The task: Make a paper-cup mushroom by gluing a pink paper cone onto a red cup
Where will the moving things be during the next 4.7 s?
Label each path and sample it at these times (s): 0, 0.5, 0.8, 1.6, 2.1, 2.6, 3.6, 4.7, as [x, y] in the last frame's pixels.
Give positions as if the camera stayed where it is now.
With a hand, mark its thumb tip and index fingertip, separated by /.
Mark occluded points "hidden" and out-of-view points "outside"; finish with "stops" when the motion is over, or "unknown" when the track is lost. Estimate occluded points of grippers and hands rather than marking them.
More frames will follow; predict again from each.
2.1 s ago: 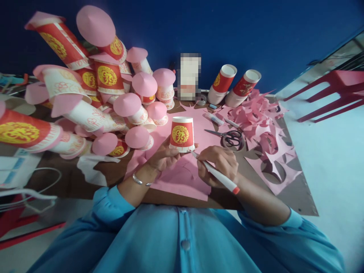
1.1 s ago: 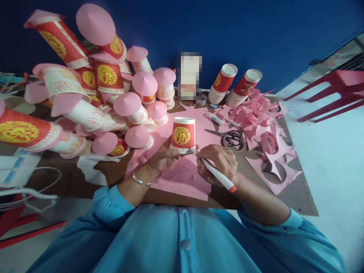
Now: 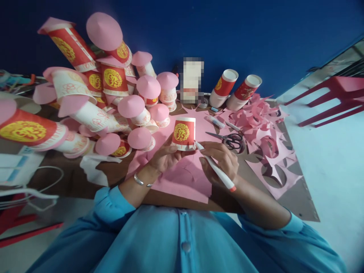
white marker with red end: [216, 167] [211, 170] [215, 175] [213, 173] [216, 174] stops
left hand: [179, 146]/[185, 129] [190, 153]/[187, 134] [187, 151]/[187, 130] [186, 152]/[187, 131] [187, 154]/[188, 133] [186, 155]/[190, 135] [184, 153]/[189, 134] [182, 150]/[187, 132]
right hand: [201, 158]/[200, 152] [197, 162]/[195, 158] [200, 164]/[196, 163] stops

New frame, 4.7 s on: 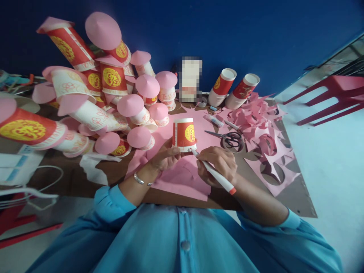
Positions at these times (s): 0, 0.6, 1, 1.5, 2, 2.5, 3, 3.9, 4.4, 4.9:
white marker with red end: [214, 172] [217, 174] [215, 172] [215, 171] [218, 175] [209, 162] [206, 166] [204, 138] [211, 139] [220, 142]
right hand: [200, 160]/[196, 160] [200, 162]/[197, 162] [199, 160]/[196, 160] [200, 159]/[197, 159] [201, 162]/[199, 161] [197, 155]/[193, 148] [194, 159]/[190, 154] [187, 154]/[196, 120] [190, 153]/[202, 123] [206, 142]/[208, 126]

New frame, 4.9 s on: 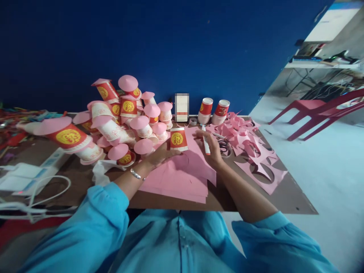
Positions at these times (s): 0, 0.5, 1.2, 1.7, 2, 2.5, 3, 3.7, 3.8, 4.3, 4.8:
white marker with red end: [205, 141] [199, 160] [196, 164] [196, 164] [197, 164] [195, 165] [196, 164] [198, 160] [198, 159] [197, 164] [193, 167]
left hand: [183, 151]/[184, 139] [182, 157]/[182, 146] [181, 159]/[183, 144] [182, 159]/[182, 143] [182, 159]/[182, 142] [182, 160]/[183, 143] [182, 160]/[183, 143] [179, 157]/[182, 143] [179, 155]/[183, 143] [180, 158]/[181, 142] [181, 159]/[180, 142]
right hand: [196, 142]/[195, 131] [188, 157]/[188, 156] [187, 158]/[185, 159] [186, 159]/[186, 160] [188, 159]/[186, 160] [186, 159]/[184, 159] [187, 157]/[185, 159] [189, 155]/[187, 154] [189, 154]/[188, 153] [186, 159]/[184, 158] [184, 160]/[182, 161]

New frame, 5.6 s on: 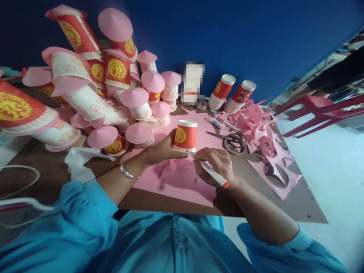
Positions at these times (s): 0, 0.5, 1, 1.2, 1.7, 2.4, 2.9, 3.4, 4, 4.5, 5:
left hand: [190, 156]/[189, 130] [190, 157]/[189, 131] [190, 156]/[189, 130] [189, 156]/[189, 130] [185, 149]/[191, 132] [187, 154]/[189, 127] [188, 156]/[189, 127] [190, 157]/[190, 127] stops
right hand: [195, 159]/[193, 161] [197, 157]/[196, 161] [199, 160]/[196, 162] [199, 160]/[196, 162] [198, 157]/[198, 154] [197, 162]/[196, 162] [197, 162]/[196, 162] [195, 163]/[194, 164] [195, 161]/[194, 162] [196, 160]/[194, 163] [197, 162]/[194, 165]

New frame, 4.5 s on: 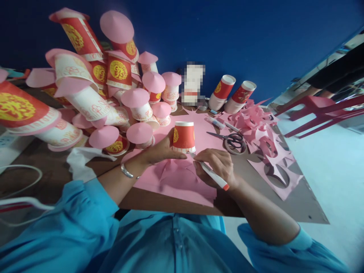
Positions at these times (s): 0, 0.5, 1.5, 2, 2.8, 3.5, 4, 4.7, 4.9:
white marker with red end: [210, 173] [211, 174] [210, 174] [219, 157] [212, 166] [209, 172] [211, 171] [212, 174] [210, 174]
right hand: [196, 160]/[195, 163] [197, 162]/[195, 165] [196, 162]/[194, 166] [204, 152]/[206, 145] [197, 158]/[198, 152] [194, 163]/[192, 162] [197, 159]/[195, 160] [196, 163]/[193, 164] [196, 163]/[192, 164]

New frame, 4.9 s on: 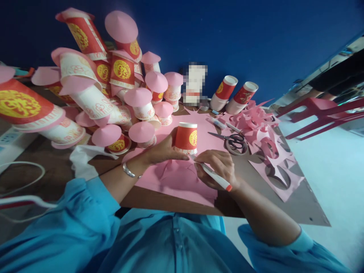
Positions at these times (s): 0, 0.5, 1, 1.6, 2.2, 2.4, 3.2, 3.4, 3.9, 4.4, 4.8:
white marker with red end: [212, 174] [210, 173] [211, 174] [217, 158] [216, 168] [217, 169] [213, 169] [212, 169] [214, 170] [215, 169] [216, 167]
left hand: [192, 159]/[191, 129] [193, 160]/[192, 131] [194, 161]/[191, 133] [189, 153]/[191, 125] [190, 153]/[190, 125] [189, 152]/[190, 124] [190, 153]/[191, 126] [192, 155]/[192, 127] [189, 155]/[191, 128] stops
right hand: [197, 163]/[194, 164] [195, 161]/[194, 163] [197, 163]/[195, 166] [203, 152]/[205, 146] [199, 161]/[199, 155] [201, 160]/[200, 159] [198, 159]/[196, 159] [198, 160]/[195, 159] [199, 160]/[196, 162] [200, 161]/[198, 162] [201, 158]/[199, 159]

